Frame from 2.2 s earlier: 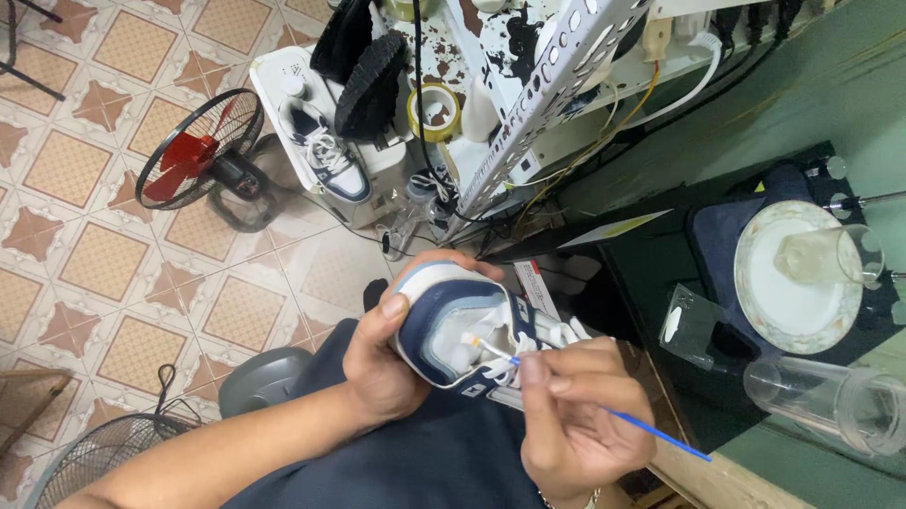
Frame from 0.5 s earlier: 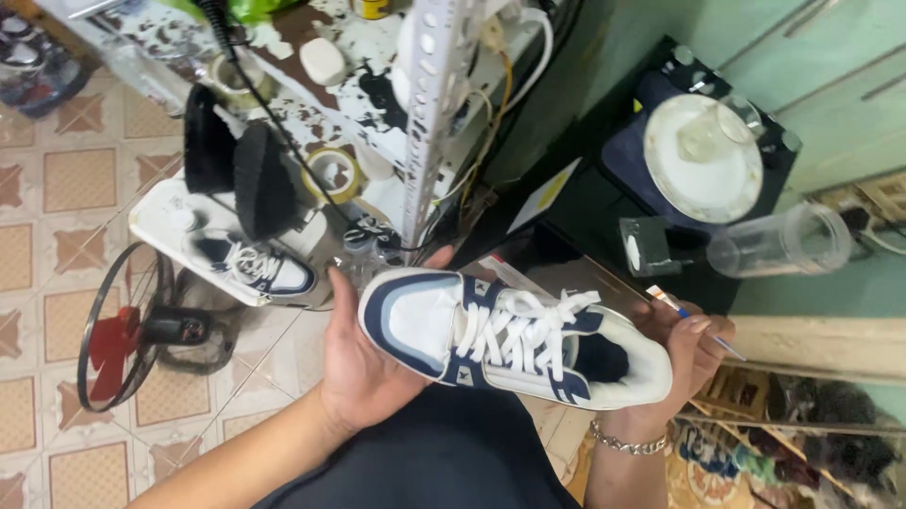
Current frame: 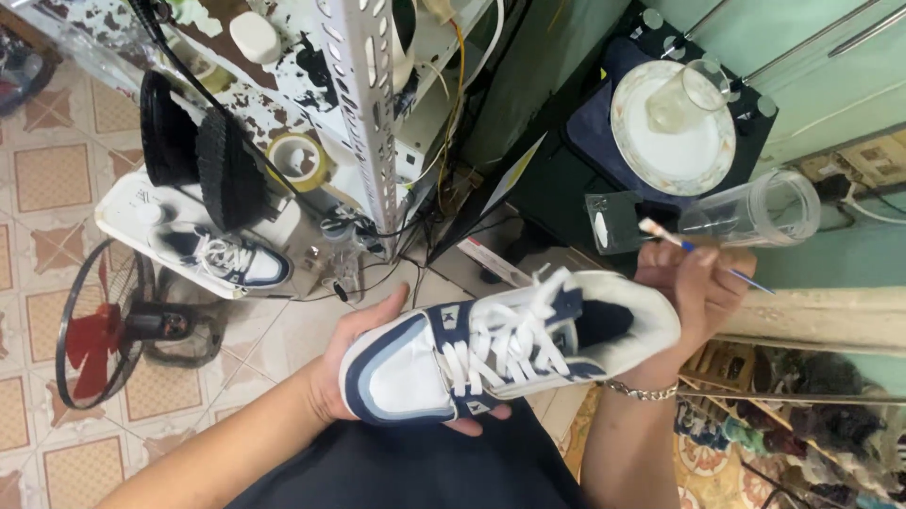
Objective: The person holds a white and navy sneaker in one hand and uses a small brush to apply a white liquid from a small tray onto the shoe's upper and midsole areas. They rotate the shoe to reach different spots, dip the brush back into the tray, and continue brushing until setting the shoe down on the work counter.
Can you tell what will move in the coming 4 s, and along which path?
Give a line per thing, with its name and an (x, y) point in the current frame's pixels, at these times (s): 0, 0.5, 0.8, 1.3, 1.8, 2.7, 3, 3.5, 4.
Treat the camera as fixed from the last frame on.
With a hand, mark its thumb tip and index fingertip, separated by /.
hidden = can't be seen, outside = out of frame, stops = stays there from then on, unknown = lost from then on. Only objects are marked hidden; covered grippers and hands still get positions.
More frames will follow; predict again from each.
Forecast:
white and navy sneaker: (507, 346) (455, 319) (470, 312) (478, 314) (475, 300) (536, 265) (536, 264) (538, 269) (537, 272)
small blue paintbrush: (705, 256) (718, 284) (665, 277) (654, 274) (688, 266) (604, 387) stops
left hand: (405, 278)/(498, 324) (379, 322)/(460, 300) (394, 331)/(474, 291) (406, 332)/(474, 293) (406, 320)/(481, 290) (438, 302)/(500, 296) (438, 302)/(500, 297) (439, 308)/(499, 304) (440, 313)/(495, 305)
right hand: (707, 255)/(711, 266) (701, 265)/(716, 275) (640, 257)/(660, 264) (625, 251)/(643, 259) (664, 255)/(682, 259) (552, 377)/(588, 372) stops

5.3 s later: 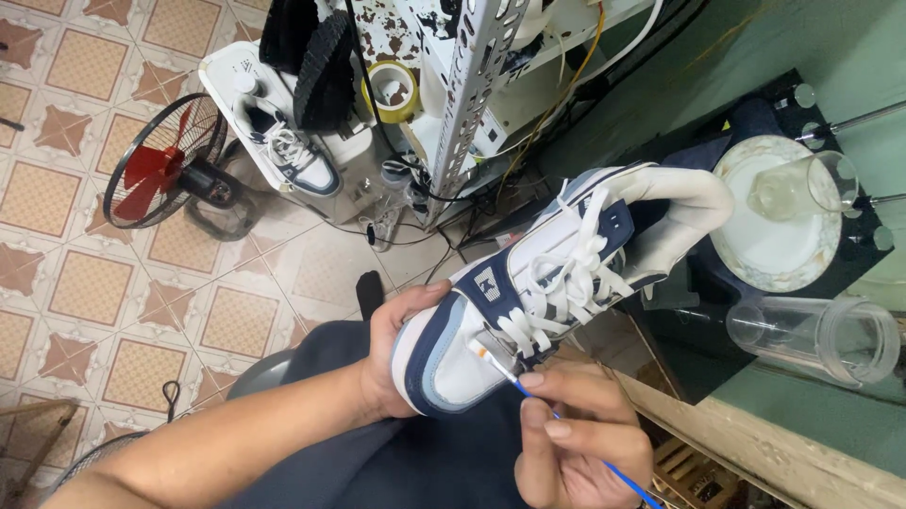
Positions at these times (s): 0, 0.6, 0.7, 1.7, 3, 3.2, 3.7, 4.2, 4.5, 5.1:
white and navy sneaker: (552, 280) (549, 281) (545, 279) (547, 282) (547, 281) (546, 282) (541, 282) (541, 282) (494, 286) (463, 295)
small blue paintbrush: (566, 427) (574, 430) (562, 428) (591, 432) (597, 435) (587, 436) (586, 431) (594, 427) (717, 415) (691, 325)
left hand: (439, 280)/(499, 297) (435, 281)/(497, 301) (434, 280)/(496, 300) (436, 282)/(498, 304) (439, 285)/(501, 304) (440, 287)/(500, 306) (435, 287)/(497, 299) (437, 285)/(495, 298) (399, 281)/(454, 293) (378, 291)/(430, 302)
right hand: (521, 401)/(559, 413) (525, 399)/(565, 415) (524, 398)/(567, 414) (525, 396)/(570, 404) (529, 392)/(572, 406) (529, 391)/(573, 404) (535, 386)/(576, 403) (544, 379)/(584, 397) (697, 373)/(718, 395) (667, 298)/(683, 310)

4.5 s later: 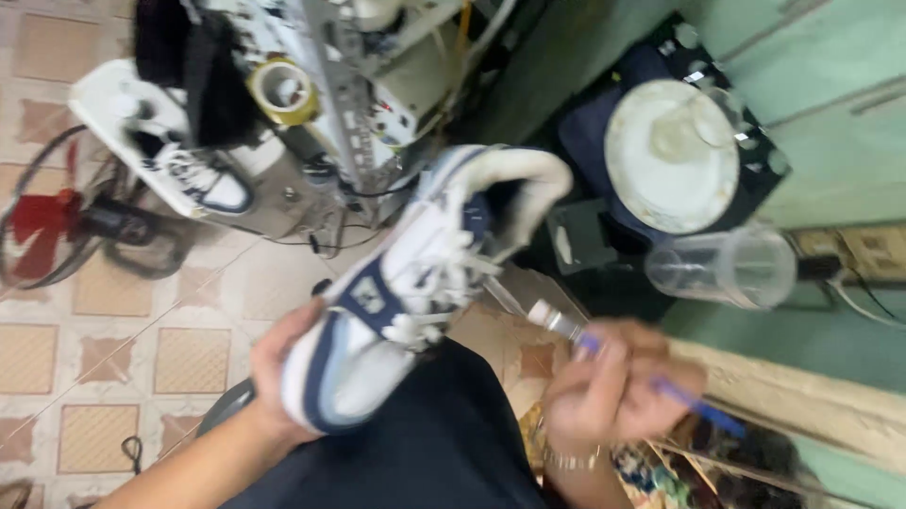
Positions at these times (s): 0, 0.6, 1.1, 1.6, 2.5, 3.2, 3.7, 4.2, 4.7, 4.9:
white and navy sneaker: (418, 283) (395, 297) (407, 292) (457, 271) (448, 264) stops
small blue paintbrush: (637, 370) (619, 282) (639, 283) (621, 408) (562, 402) (551, 398) (551, 396) (551, 402) (539, 418) (535, 419)
left hand: (314, 299)/(378, 298) (299, 312)/(361, 311) (315, 308)/(376, 305) (372, 326)/(417, 226) (360, 339)/(405, 220) (356, 336)/(404, 218) (357, 339)/(405, 221) (357, 344)/(403, 224) stops
right hand: (614, 332)/(636, 351) (594, 260)/(610, 269) (621, 265)/(637, 278) (617, 384)/(647, 394) (517, 370)/(559, 372) (508, 374)/(547, 372) (505, 374)/(546, 371) (505, 372)/(548, 375) (499, 393)/(547, 395) (501, 395)/(547, 401)

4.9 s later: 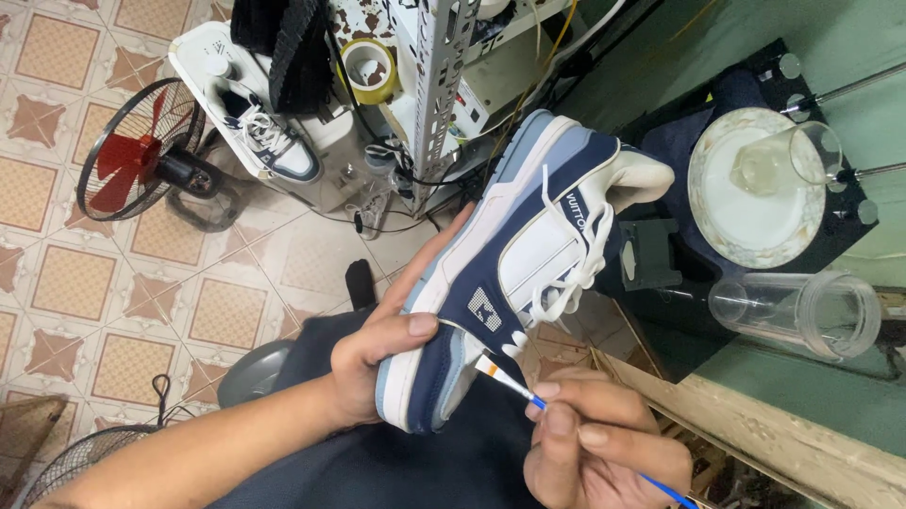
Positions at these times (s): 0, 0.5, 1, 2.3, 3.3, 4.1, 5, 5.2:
white and navy sneaker: (520, 266) (516, 264) (513, 263) (507, 261) (504, 267) (503, 266) (486, 274) (480, 268)
small blue paintbrush: (587, 436) (574, 428) (560, 428) (547, 433) (544, 432) (551, 438) (536, 423) (527, 419)
left hand: (427, 328)/(472, 214) (427, 329)/(466, 212) (427, 332)/(466, 212) (422, 328)/(458, 210) (419, 336)/(457, 217) (416, 322)/(461, 215) (386, 290)/(454, 244) (380, 280)/(451, 281)
right hand: (552, 405)/(603, 421) (540, 402)/(594, 411) (534, 402)/(584, 415) (522, 417)/(568, 435) (511, 406)/(558, 424) (520, 415)/(572, 429) (498, 389)/(547, 403) (480, 383)/(525, 392)

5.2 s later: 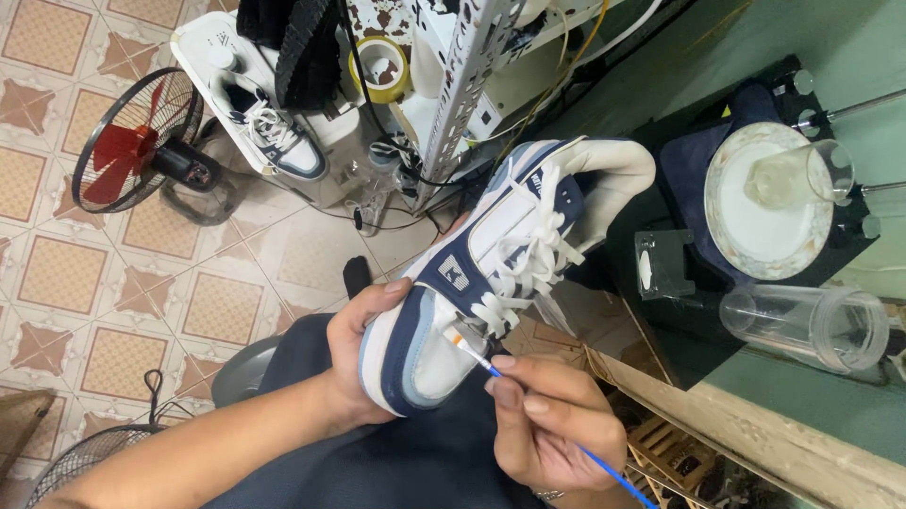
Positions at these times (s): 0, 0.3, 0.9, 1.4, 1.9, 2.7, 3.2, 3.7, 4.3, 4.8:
white and navy sneaker: (498, 269) (468, 268) (384, 227) (323, 188) (310, 193) (351, 246) (386, 274) (403, 279) (381, 307) (483, 253)
small blue paintbrush: (552, 420) (533, 411) (447, 358) (376, 320) (352, 305) (400, 346) (437, 374) (458, 383) (674, 332) (781, 407)
left hand: (398, 280)/(468, 281) (381, 274)/(449, 283) (319, 240)/(385, 242) (272, 209)/(328, 208) (268, 210)/(324, 218) (299, 258)/(360, 260) (323, 278)/(383, 280) (338, 284)/(401, 289) (300, 302)/(369, 294) unknown
right hand: (503, 384)/(551, 394) (485, 374)/(527, 384) (402, 323)/(430, 327) (328, 291)/(349, 289) (312, 285)/(323, 278) (353, 336)/(370, 331) (383, 360)/(407, 356) (403, 364)/(428, 361) (635, 322)/(780, 312) (753, 381)/(805, 355)

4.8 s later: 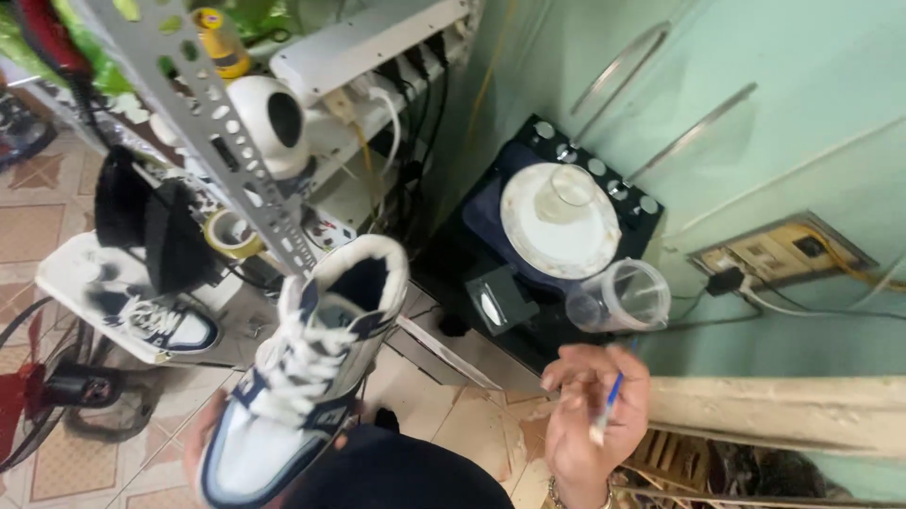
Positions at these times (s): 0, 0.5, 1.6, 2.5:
white and navy sneaker: (330, 366) (401, 286) (417, 275) (412, 272)
small blue paintbrush: (609, 403) (643, 450) (593, 423) (503, 300)
right hand: (577, 390)/(613, 349) (650, 432)/(611, 417) (581, 399)/(579, 369) (517, 324)/(522, 305)

